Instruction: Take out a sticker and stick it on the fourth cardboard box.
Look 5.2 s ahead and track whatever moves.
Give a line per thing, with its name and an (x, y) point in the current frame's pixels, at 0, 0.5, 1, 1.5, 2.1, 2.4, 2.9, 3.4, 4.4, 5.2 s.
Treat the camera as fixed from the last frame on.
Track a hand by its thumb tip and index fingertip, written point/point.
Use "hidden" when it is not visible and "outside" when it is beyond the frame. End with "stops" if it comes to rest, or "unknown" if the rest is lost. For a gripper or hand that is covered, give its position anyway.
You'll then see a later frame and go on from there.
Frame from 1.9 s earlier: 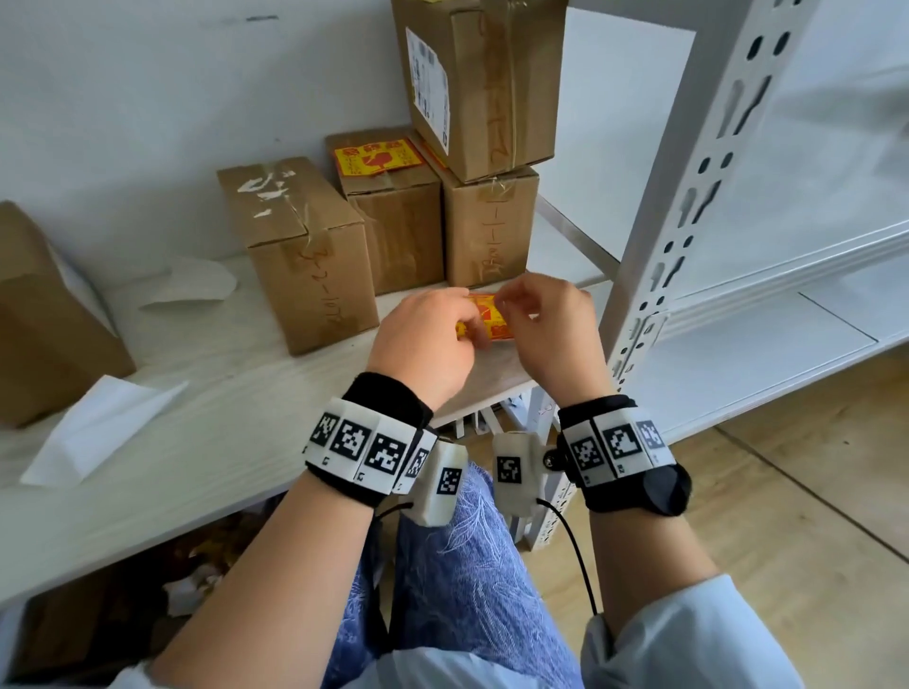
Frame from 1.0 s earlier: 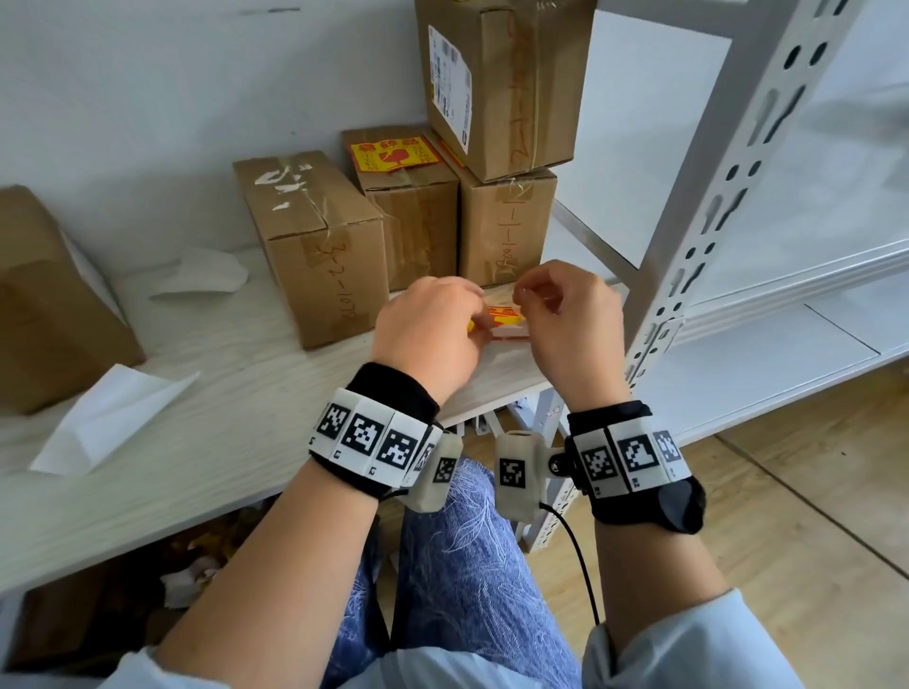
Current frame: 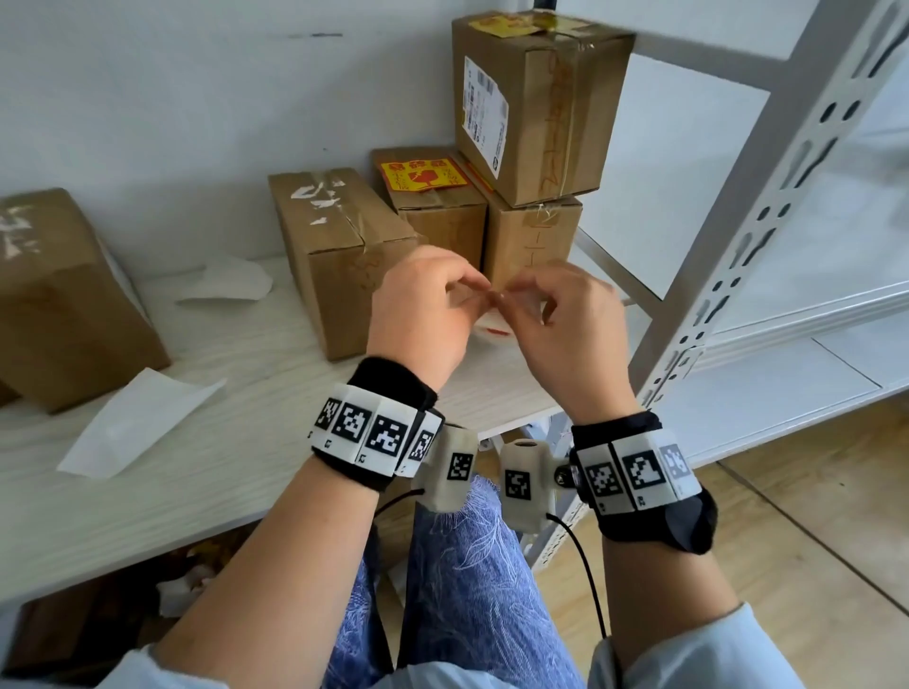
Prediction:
yellow and red sticker with white backing: (500, 303) (466, 245) (428, 215) (347, 185) (258, 234) (255, 238) (251, 243) (273, 255) (203, 241) (217, 244)
left hand: (496, 292)/(491, 287) (459, 295)/(473, 284) (378, 246)/(396, 266) (314, 217)/(331, 213) (249, 233)/(274, 237) (254, 238)/(281, 241) (241, 237)/(276, 256) (254, 251)/(286, 275) (225, 245)/(243, 267) (245, 264)/(259, 260)
right hand: (497, 289)/(503, 290) (515, 246)/(522, 260) (455, 250)/(447, 237) (364, 204)/(360, 186) (282, 228)/(270, 219) (275, 228)/(263, 227) (253, 226)/(245, 233) (278, 227)/(269, 254) (245, 272)/(232, 250) (274, 255)/(251, 245)

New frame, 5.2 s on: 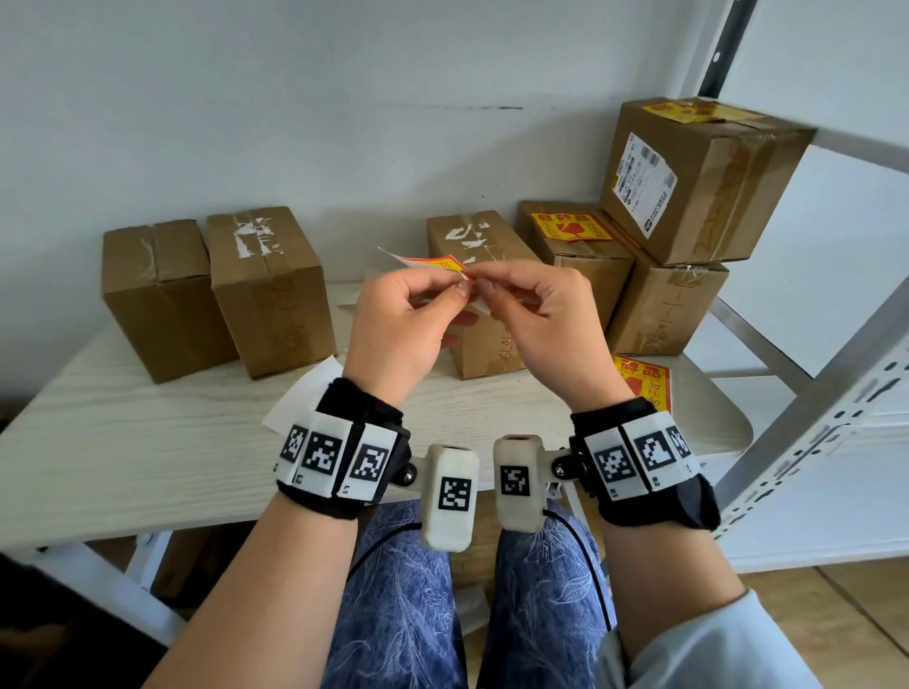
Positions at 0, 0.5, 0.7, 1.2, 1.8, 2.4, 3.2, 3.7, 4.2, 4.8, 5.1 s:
yellow and red sticker with white backing: (447, 266) (449, 270) (450, 270) (452, 271) (449, 268) (441, 269) (444, 267) (450, 261) (455, 259) (462, 254) (461, 226)
left hand: (464, 284)/(480, 283) (467, 289)/(484, 290) (468, 292)/(484, 288) (467, 295)/(483, 295) (457, 293)/(469, 299) (452, 286)/(459, 302) (450, 285)/(457, 299) (455, 281)/(461, 292) (455, 282)/(465, 294) (460, 238)/(464, 248) (461, 191)/(469, 201)
right hand: (486, 281)/(467, 270) (486, 286)/(464, 275) (481, 285)/(466, 278) (481, 283)/(467, 286) (478, 285)/(461, 288) (469, 288)/(453, 296) (472, 282)/(456, 289) (476, 279)/(461, 284) (468, 274)/(464, 282) (476, 232)/(476, 247) (483, 183)/(478, 201)

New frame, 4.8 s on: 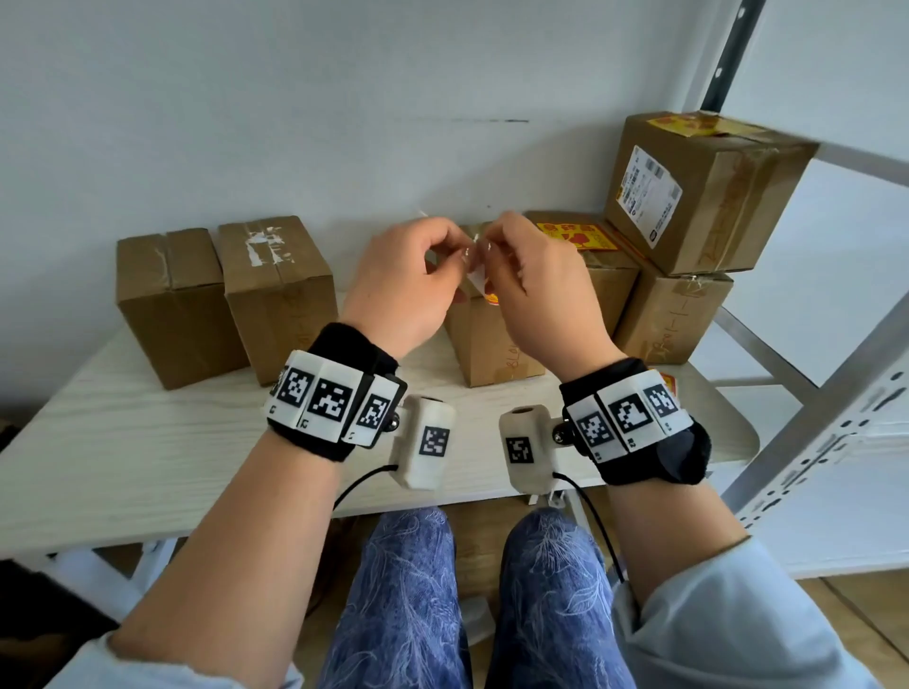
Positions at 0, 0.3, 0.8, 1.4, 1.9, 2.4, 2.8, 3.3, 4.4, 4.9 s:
yellow and red sticker with white backing: (473, 264) (472, 237) (464, 182) (462, 170) (462, 164) (456, 180) (459, 185) (461, 184) (454, 185) (468, 178)
left hand: (471, 248)/(475, 258) (472, 203)/(480, 212) (454, 145)/(465, 149) (454, 133)/(464, 139) (431, 134)/(441, 140) (447, 128)/(451, 152) (448, 134)/(454, 158) (448, 136)/(455, 153) (443, 145)/(448, 159) (453, 142)/(454, 157)
right hand: (488, 243)/(487, 257) (494, 195)/(489, 213) (478, 137)/(473, 153) (476, 123)/(470, 142) (494, 115)/(485, 133) (464, 129)/(457, 146) (464, 133)/(459, 154) (468, 134)/(463, 154) (472, 138)/(467, 158) (477, 133)/(465, 147)

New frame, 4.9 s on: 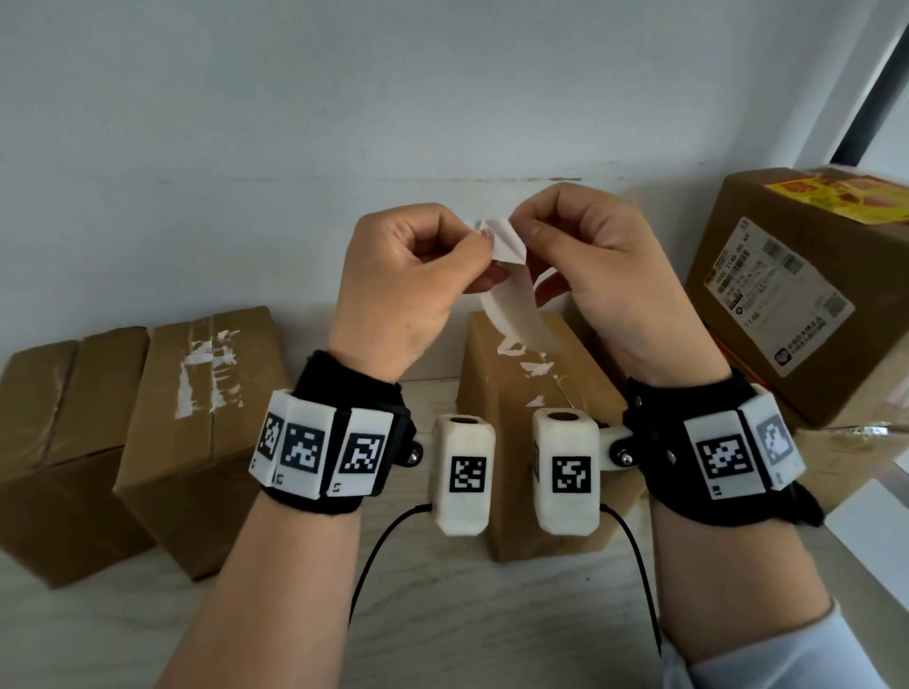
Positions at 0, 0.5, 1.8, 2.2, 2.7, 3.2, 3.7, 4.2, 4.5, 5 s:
yellow and red sticker with white backing: (508, 287) (508, 289) (503, 266) (500, 267) (506, 260) (498, 240) (497, 171) (492, 189) (496, 202) (500, 237)
left hand: (485, 235)/(489, 261) (504, 239)/(477, 206) (497, 266)/(457, 248) (489, 271)/(448, 259) (484, 278)/(445, 266) (473, 233)/(444, 213) (491, 237)/(500, 260) (495, 240)/(505, 262) (493, 234)/(500, 274) (483, 234)/(475, 273)
right hand: (523, 220)/(503, 237) (531, 223)/(518, 215) (525, 231)/(524, 247) (525, 232)/(523, 248) (528, 234)/(526, 250) (527, 207)/(530, 228) (511, 194)/(502, 246) (483, 229)/(492, 265) (510, 217)/(500, 242) (523, 230)/(504, 246)

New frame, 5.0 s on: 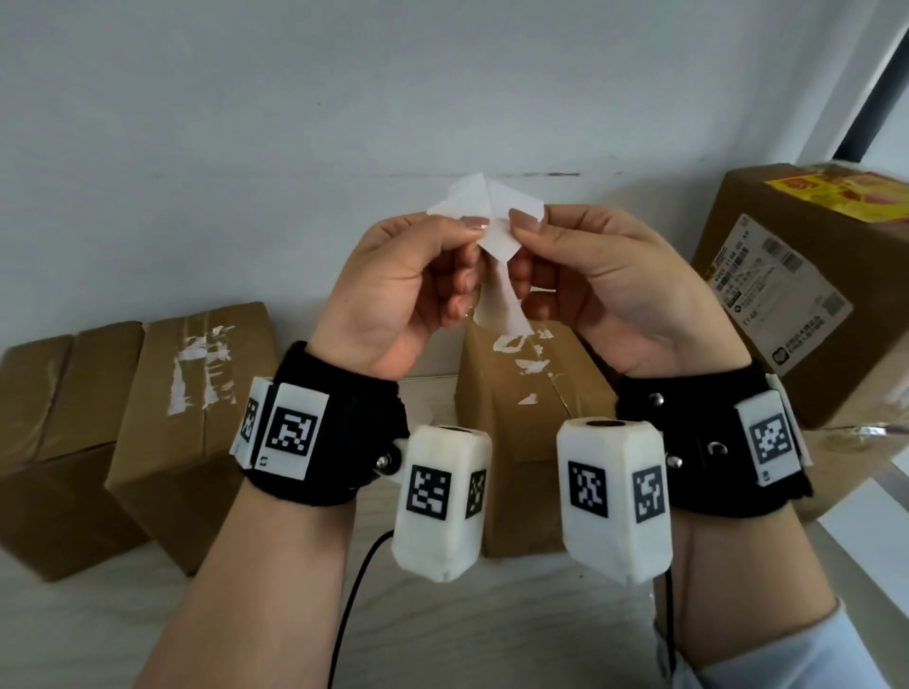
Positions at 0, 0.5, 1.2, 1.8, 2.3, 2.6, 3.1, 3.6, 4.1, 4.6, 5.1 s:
yellow and red sticker with white backing: (493, 234) (496, 240) (495, 207) (579, 32) (574, 105) (572, 146) (566, 225) (587, 161) (607, 156) (566, 203) (563, 257)
left hand: (477, 231)/(467, 270) (471, 238)/(459, 270) (476, 228)/(471, 271) (509, 101)/(498, 148) (534, 142)/(531, 192) (534, 166)/(533, 205) (536, 231)/(533, 268) (549, 229)/(536, 296) (525, 244)/(515, 297) (525, 269)/(513, 339) (530, 283)/(522, 348)
right hand: (516, 227)/(498, 243) (510, 235)/(508, 252) (497, 209)/(505, 245) (536, 66)/(501, 190) (548, 136)/(550, 199) (563, 168)/(558, 214) (571, 232)/(554, 272) (580, 201)/(556, 262) (555, 241)/(532, 279) (565, 264)/(539, 322) (568, 288)/(551, 336)

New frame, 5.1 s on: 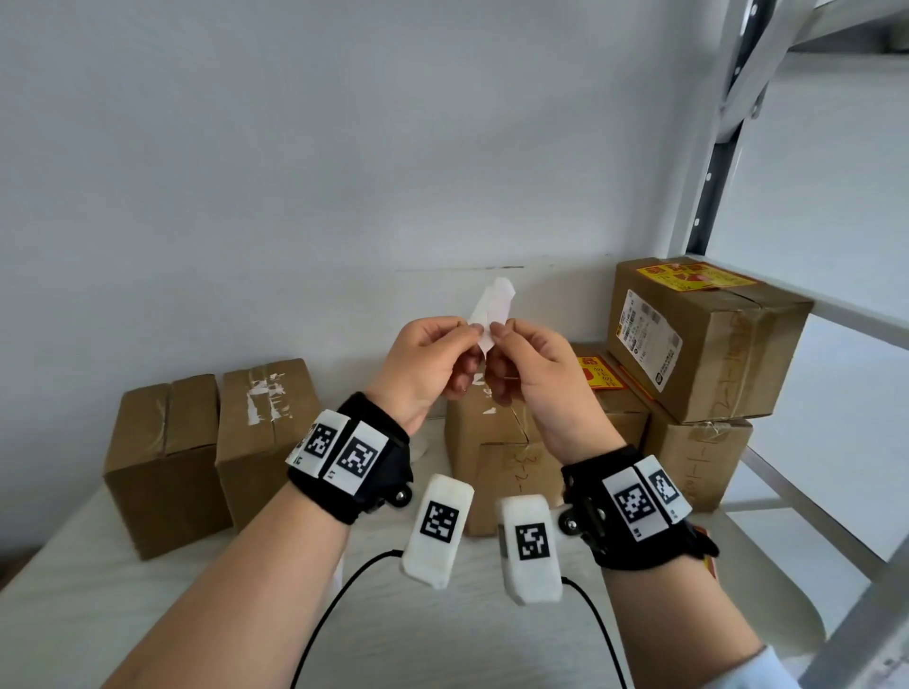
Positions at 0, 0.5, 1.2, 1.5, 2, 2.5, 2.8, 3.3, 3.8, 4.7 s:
yellow and red sticker with white backing: (490, 313) (498, 302) (514, 310) (492, 310) (489, 337) (490, 342) (501, 328) (494, 326) (486, 360) (487, 362)
left hand: (476, 328)/(469, 358) (493, 330)/(487, 364) (495, 344)/(492, 370) (481, 348)/(488, 372) (480, 350)/(481, 370) (467, 331)/(462, 341) (474, 304)/(479, 350) (489, 313)/(477, 346) (470, 327)/(449, 359) (461, 329)/(436, 359)
right hand: (496, 329)/(487, 355) (505, 327)/(498, 362) (513, 326)/(504, 373) (489, 341)/(495, 371) (496, 349)/(505, 368) (508, 337)/(519, 350) (515, 316)/(506, 325) (499, 322)/(497, 354) (512, 342)/(521, 371) (527, 360)/(537, 390)

